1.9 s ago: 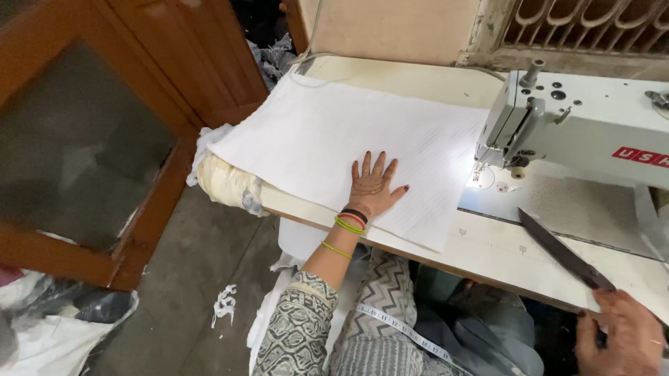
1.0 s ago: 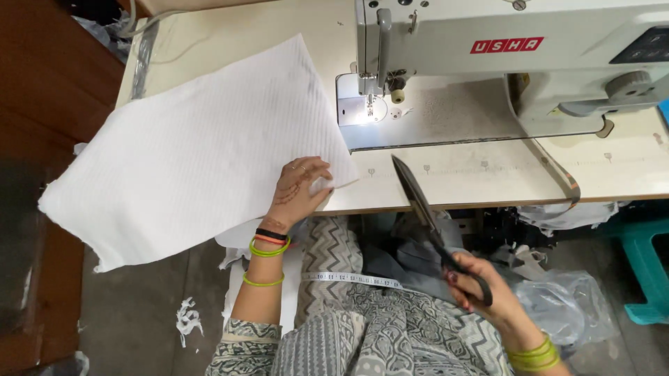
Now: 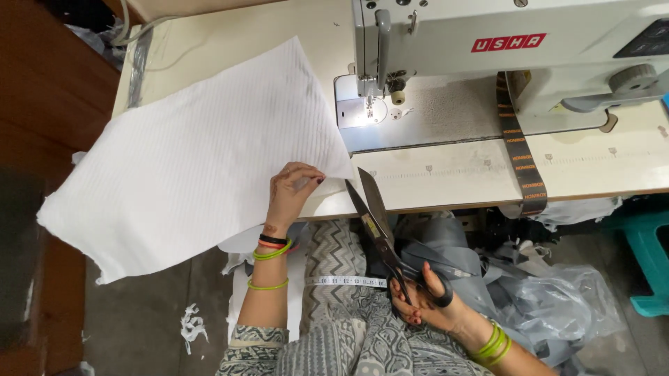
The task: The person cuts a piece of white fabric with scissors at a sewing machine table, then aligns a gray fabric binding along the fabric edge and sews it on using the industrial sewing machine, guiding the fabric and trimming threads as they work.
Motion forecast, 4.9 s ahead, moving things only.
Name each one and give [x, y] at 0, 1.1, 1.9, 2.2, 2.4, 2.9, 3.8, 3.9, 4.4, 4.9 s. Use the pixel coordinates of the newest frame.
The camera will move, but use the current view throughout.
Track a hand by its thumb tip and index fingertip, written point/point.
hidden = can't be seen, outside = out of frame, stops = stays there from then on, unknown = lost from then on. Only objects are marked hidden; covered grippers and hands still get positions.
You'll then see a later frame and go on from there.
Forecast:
large black tailor's scissors: [387, 251] [378, 229] [379, 255] [385, 264] [383, 254] [375, 234] [378, 253] [376, 248] stops
white ribbed fabric piece: [204, 165] [210, 170] [219, 180] [215, 179] [220, 179] [216, 178] [214, 186] [216, 191] [214, 200] [210, 195]
left hand: [319, 179]/[320, 176] [328, 192]/[328, 191] [325, 231]/[327, 227] [325, 234]/[329, 231] [331, 237]/[332, 235] [331, 180]/[309, 146] [329, 199]/[308, 163] [330, 208]/[309, 172] [329, 225]/[313, 190] [340, 183]/[326, 149]
right hand: [430, 262]/[403, 295] [405, 238]/[389, 263] [420, 261]/[382, 295] [427, 271]/[392, 306] [423, 260]/[386, 292] [410, 239]/[373, 268] [418, 260]/[383, 295] [415, 254]/[380, 288] [406, 256]/[374, 286] [411, 258]/[375, 288]

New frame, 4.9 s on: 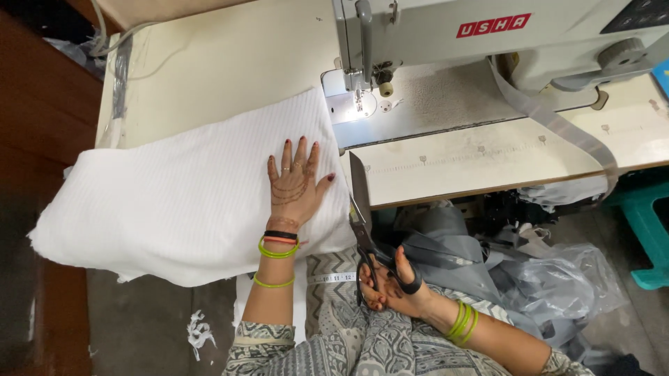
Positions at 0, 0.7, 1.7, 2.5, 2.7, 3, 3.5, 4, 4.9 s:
large black tailor's scissors: [365, 238] [363, 231] [363, 232] [366, 227] [369, 225] [375, 217] [463, 166] [479, 134] [479, 134]
white ribbed fabric piece: [201, 196] [204, 197] [201, 210] [200, 215] [202, 214] [199, 217] [178, 203] [185, 176] [191, 191]
left hand: [331, 177]/[314, 144] [333, 178]/[317, 145] [322, 174]/[315, 155] [338, 208]/[327, 169] [338, 208]/[327, 170] [332, 211]/[322, 172] [272, 168]/[246, 140] [232, 97]/[194, 81] [256, 176]/[253, 172]
right hand: [405, 248]/[371, 279] [388, 244]/[370, 267] [389, 244]/[367, 271] [389, 243]/[370, 268] [397, 235]/[372, 266] [398, 236]/[384, 262] [482, 203]/[489, 183] [446, 189]/[435, 168] [337, 214]/[317, 178]

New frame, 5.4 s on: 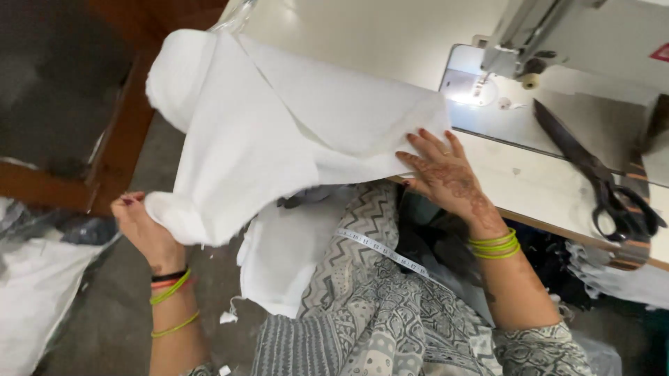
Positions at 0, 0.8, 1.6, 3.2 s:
white ribbed fabric piece: [246, 146] [278, 249] [341, 231] [341, 231]
white textured fabric piece: [361, 110] [298, 133] [328, 114] [358, 99]
left hand: [134, 201]/[146, 202] [318, 243]/[314, 241] [356, 109]/[360, 66] [312, 41]/[284, 15]
right hand: [406, 185]/[398, 154] [412, 185]/[419, 159] [412, 182]/[415, 151] [423, 177]/[434, 165]

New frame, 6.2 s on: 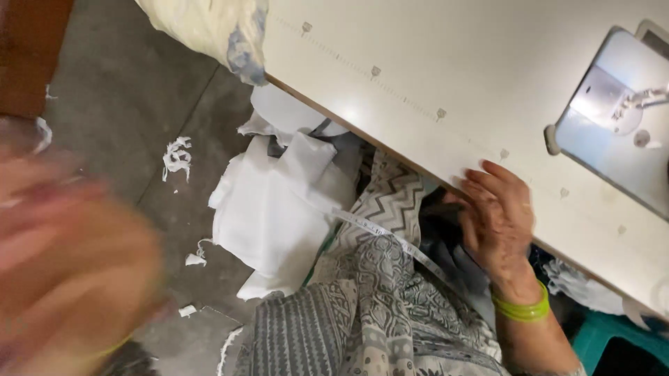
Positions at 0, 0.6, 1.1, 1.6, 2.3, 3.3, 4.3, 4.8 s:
white quilted fabric panel: hidden [306, 171] [276, 176] [264, 215] [326, 343] outside [423, 53] [408, 44]
wide gray fabric scrap: hidden hidden hidden hidden hidden hidden [474, 285] [454, 248]
right hand: [463, 203]/[461, 182] [489, 205]/[488, 194] unknown

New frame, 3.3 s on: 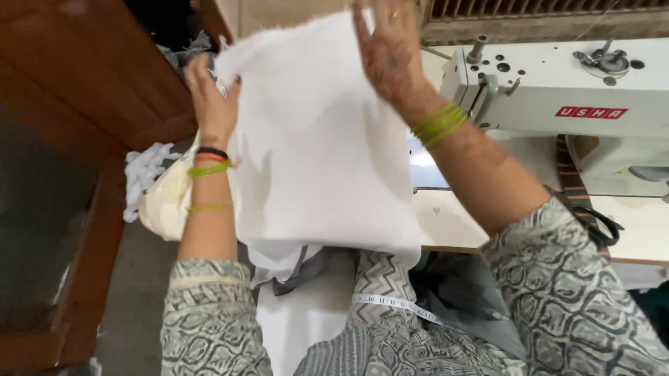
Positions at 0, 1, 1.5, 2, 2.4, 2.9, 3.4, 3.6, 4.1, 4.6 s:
white quilted fabric panel: [319, 141] [343, 183] [331, 183] [348, 185] [336, 181] stops
wide gray fabric scrap: hidden [469, 327] [450, 305] [443, 327] [429, 247] [465, 264] [496, 229] [526, 232] [542, 244] [593, 320]
left hand: [235, 87]/[211, 66] [327, 166]/[316, 146] [306, 148]/[305, 126] [360, 175]/[356, 154] [391, 179]/[405, 171] [424, 220]/[440, 200] [431, 212]/[442, 204] [432, 208]/[441, 204] [444, 217]/[451, 209] [441, 207]/[450, 200]

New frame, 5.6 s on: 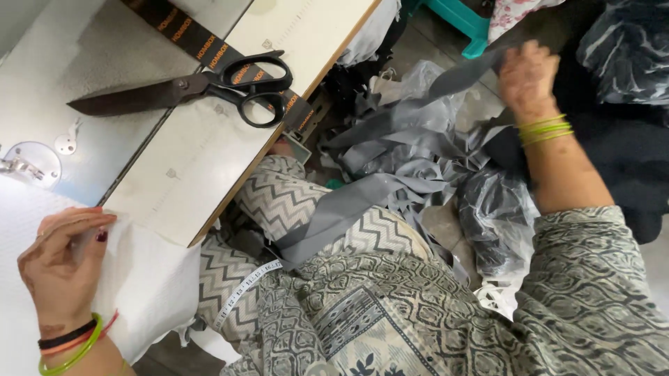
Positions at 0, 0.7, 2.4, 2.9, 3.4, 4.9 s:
wide gray fabric scrap: [439, 99] [364, 136] [364, 136] hidden hidden hidden
gray fabric binding strip: [334, 214] [298, 231] hidden hidden [116, 234] [102, 234]
left hand: [103, 233]/[107, 224] [86, 225]/[88, 224] [41, 200]/[48, 197] [45, 206]/[54, 191] outside outside
right hand: [504, 63]/[508, 64] [316, 236]/[314, 226] unknown

